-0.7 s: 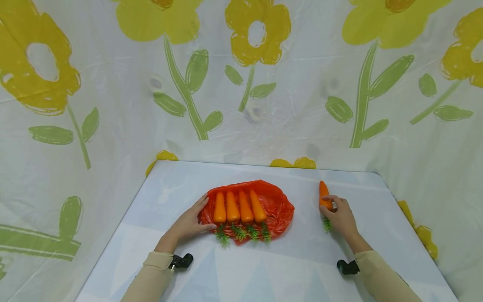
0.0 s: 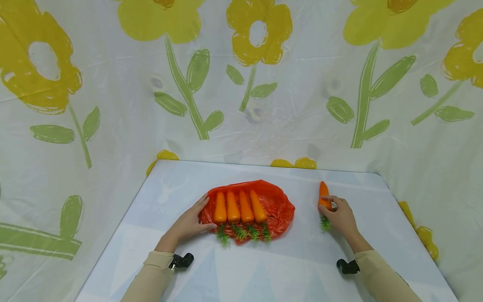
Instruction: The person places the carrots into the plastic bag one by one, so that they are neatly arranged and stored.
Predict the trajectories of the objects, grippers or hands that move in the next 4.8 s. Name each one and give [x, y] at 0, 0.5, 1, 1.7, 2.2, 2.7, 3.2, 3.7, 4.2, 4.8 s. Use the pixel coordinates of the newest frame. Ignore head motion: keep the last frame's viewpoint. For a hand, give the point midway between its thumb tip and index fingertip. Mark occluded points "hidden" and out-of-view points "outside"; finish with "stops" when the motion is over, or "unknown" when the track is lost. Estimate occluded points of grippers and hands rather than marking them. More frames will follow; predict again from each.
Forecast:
orange toy carrot with green leaves: [325, 198] [324, 198] [323, 197] [318, 196] [313, 196] [310, 195] [305, 196] [297, 196] [290, 197] [281, 201]
right hand: [321, 204] [322, 202] [322, 202] [318, 202] [313, 203] [309, 204] [305, 204] [298, 205] [292, 206] [284, 212]

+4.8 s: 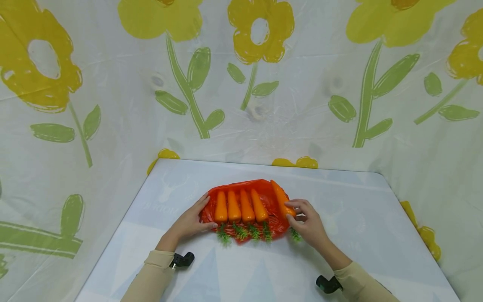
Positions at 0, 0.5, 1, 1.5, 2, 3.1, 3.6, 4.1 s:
orange toy carrot with green leaves: [282, 200] [276, 203] [271, 203] stops
right hand: [285, 211] [278, 213] [273, 212] [269, 212] [269, 212] [271, 214] [274, 213] unknown

